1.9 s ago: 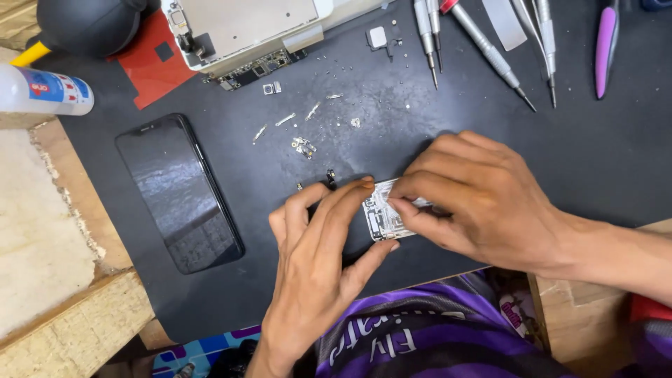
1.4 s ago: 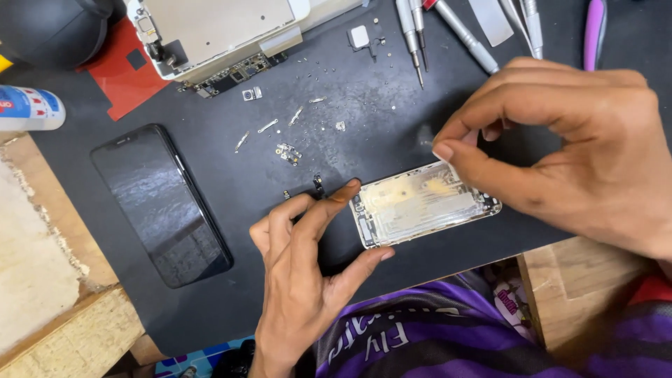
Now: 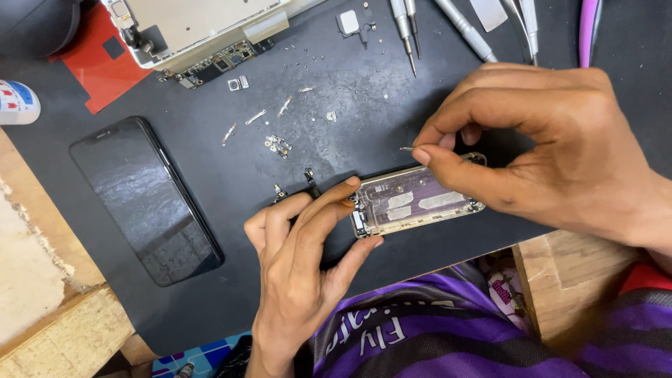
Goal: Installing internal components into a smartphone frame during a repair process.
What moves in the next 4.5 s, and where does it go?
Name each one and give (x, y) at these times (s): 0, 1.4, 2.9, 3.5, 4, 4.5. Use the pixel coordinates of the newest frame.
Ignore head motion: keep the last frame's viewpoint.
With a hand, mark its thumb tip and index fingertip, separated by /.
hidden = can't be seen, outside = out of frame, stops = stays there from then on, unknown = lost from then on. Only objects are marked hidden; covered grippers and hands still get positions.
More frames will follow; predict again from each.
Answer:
silver smartphone frame: (418, 198) (374, 213) (374, 212) (420, 182) stops
left hand: (380, 237)/(346, 208) (388, 243)/(326, 210) (388, 244)/(325, 213) (388, 234)/(333, 208) (382, 232)/(340, 194) (383, 234)/(337, 207)
right hand: (413, 149)/(433, 152) (363, 181)/(393, 191) (364, 171)/(396, 190) (363, 181)/(396, 204) (360, 187)/(387, 200) (357, 187)/(388, 204)

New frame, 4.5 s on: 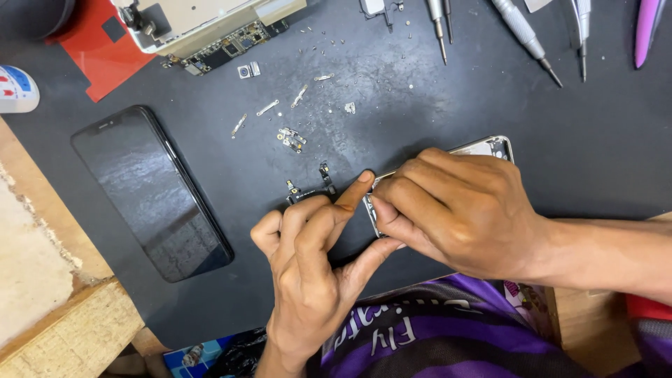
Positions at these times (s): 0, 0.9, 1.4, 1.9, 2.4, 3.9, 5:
silver smartphone frame: (441, 186) (434, 187) (434, 188) (435, 187) (441, 183) (445, 171) (443, 174)
left hand: (400, 237)/(351, 208) (401, 237)/(349, 214) (399, 238)/(344, 216) (398, 237)/(345, 212) (401, 233)/(353, 199) (409, 230)/(351, 208) (406, 224)/(349, 210)
right hand: (374, 186)/(407, 205) (372, 193)/(393, 197) (376, 192)/(384, 191) (374, 194)/(384, 192) (376, 192)/(390, 192) (383, 181)/(391, 183) (374, 187)/(399, 200)

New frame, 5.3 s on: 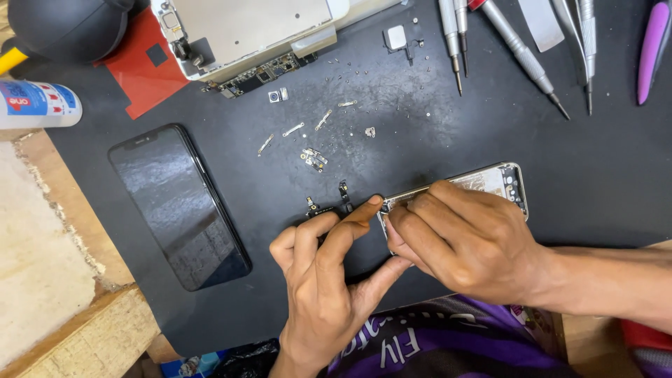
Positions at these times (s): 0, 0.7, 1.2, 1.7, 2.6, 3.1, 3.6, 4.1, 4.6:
silver smartphone frame: (454, 202) (451, 207) (448, 209) (449, 210) (449, 211) (451, 213) (449, 212) (449, 212) (408, 226)
left hand: (416, 251)/(363, 229) (417, 256)/(361, 224) (416, 257)/(360, 225) (415, 257)/(361, 224) (417, 258)/(358, 227) (417, 262)/(362, 227) (374, 247)/(375, 240) (371, 246)/(372, 240) (419, 258)/(373, 208)
right hand: (390, 208)/(420, 233) (392, 211)/(394, 210) (386, 215)/(392, 211) (396, 222)/(395, 213) (394, 220)/(393, 210) (390, 224)/(401, 206) (390, 248)/(400, 236) (383, 248)/(398, 240) (399, 211)/(408, 208)

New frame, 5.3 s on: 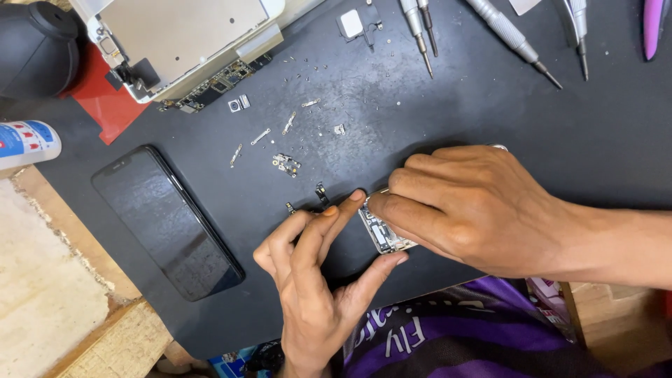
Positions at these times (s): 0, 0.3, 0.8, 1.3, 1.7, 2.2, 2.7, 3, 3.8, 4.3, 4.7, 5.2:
silver smartphone frame: (388, 225) (390, 224) (438, 200) (439, 200) (437, 198) (435, 196) (438, 198) (437, 198) (432, 197) (438, 196) stops
left hand: (404, 254)/(345, 206) (406, 254)/(338, 211) (406, 253)/(344, 209) (405, 255)/(341, 216) (404, 251)/(343, 211) (403, 250)/(345, 208) (403, 251)/(348, 209) (402, 250)/(346, 211) (394, 249)/(343, 212) (402, 245)/(343, 219) (404, 247)/(344, 219) (400, 250)/(336, 230)
right hand: (377, 202)/(402, 211) (383, 202)/(390, 204) (377, 201)/(382, 198) (384, 195)/(382, 201) (392, 192)/(382, 198) (387, 197)/(380, 198) (388, 200)/(381, 199) (388, 204)/(385, 199) (373, 201)/(383, 208) (373, 209)/(385, 207) (380, 208)/(381, 201) (372, 210)/(388, 209)

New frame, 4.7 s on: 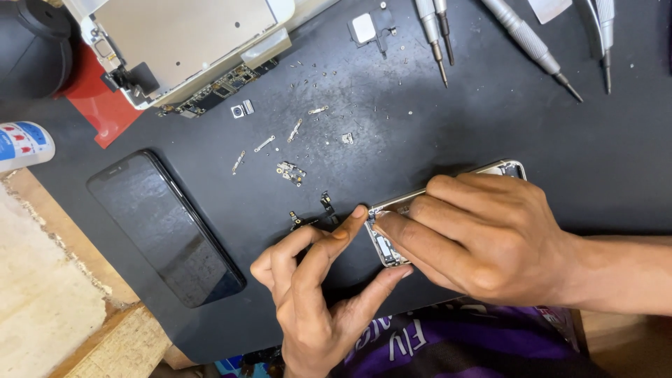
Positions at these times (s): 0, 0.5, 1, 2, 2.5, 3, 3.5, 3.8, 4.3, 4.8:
silver smartphone frame: (447, 212) (449, 215) (448, 215) (414, 241) (414, 237) (395, 232) (399, 237) stops
left hand: (409, 262)/(348, 233) (405, 266)/(339, 245) (410, 271)/(336, 247) (401, 280)/(331, 251) (405, 275)/(336, 248) (399, 268)/(338, 236) (393, 274)/(333, 245) (393, 275)/(333, 249) (394, 277)/(333, 248) (395, 276)/(339, 237)
right hand: (386, 224)/(387, 216) (377, 227)/(394, 224) (376, 229)/(382, 218) (386, 213)/(391, 208) (388, 218)/(389, 206) (412, 251)/(403, 242) (418, 269)/(411, 246) (411, 273)/(398, 251) (413, 270)/(408, 250) (399, 243)/(400, 231)

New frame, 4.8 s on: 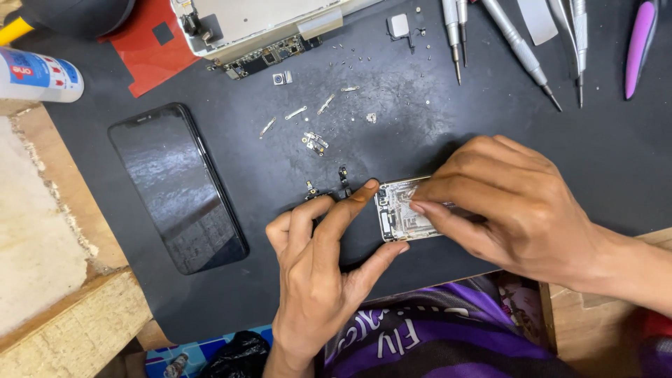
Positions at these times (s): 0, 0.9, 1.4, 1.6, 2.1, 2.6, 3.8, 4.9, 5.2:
left hand: (407, 241)/(362, 199) (369, 226)/(366, 224) (369, 224)/(367, 225) (370, 224)/(368, 226) (371, 226)/(369, 228) (377, 224)/(374, 223) (419, 246)/(361, 205) (412, 252)/(355, 204) (413, 251)/(353, 203)
right hand: (416, 207)/(418, 197) (421, 240)/(406, 225) (418, 236)/(412, 224) (410, 230)/(413, 224) (436, 192)/(443, 185) (427, 226)/(419, 203) (404, 187)/(428, 195) (395, 186)/(419, 198) (391, 186)/(420, 200)

